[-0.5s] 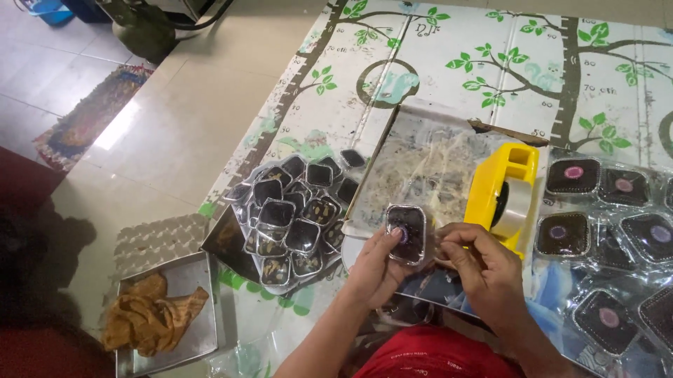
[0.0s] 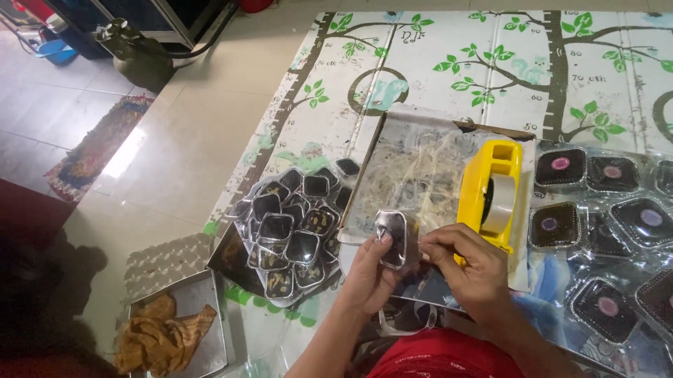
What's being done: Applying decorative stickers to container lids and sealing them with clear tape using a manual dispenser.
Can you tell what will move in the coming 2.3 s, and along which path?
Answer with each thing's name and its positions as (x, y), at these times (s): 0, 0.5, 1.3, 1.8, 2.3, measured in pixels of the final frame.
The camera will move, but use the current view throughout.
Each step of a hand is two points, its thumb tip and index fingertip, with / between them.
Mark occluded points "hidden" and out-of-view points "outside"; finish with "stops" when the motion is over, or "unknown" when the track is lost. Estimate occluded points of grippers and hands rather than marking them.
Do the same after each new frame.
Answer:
plastic-wrapped dark container with purple sticker: (393, 238) (396, 235) (358, 220) (370, 234) (371, 241)
left hand: (388, 239)/(400, 227) (390, 236)/(404, 229) (340, 217)/(374, 209) (353, 232)/(372, 222) (358, 242)/(375, 233)
right hand: (428, 253)/(424, 247) (437, 264)/(435, 260) (400, 326)/(395, 318) (402, 292)/(396, 242) (395, 276)/(381, 220)

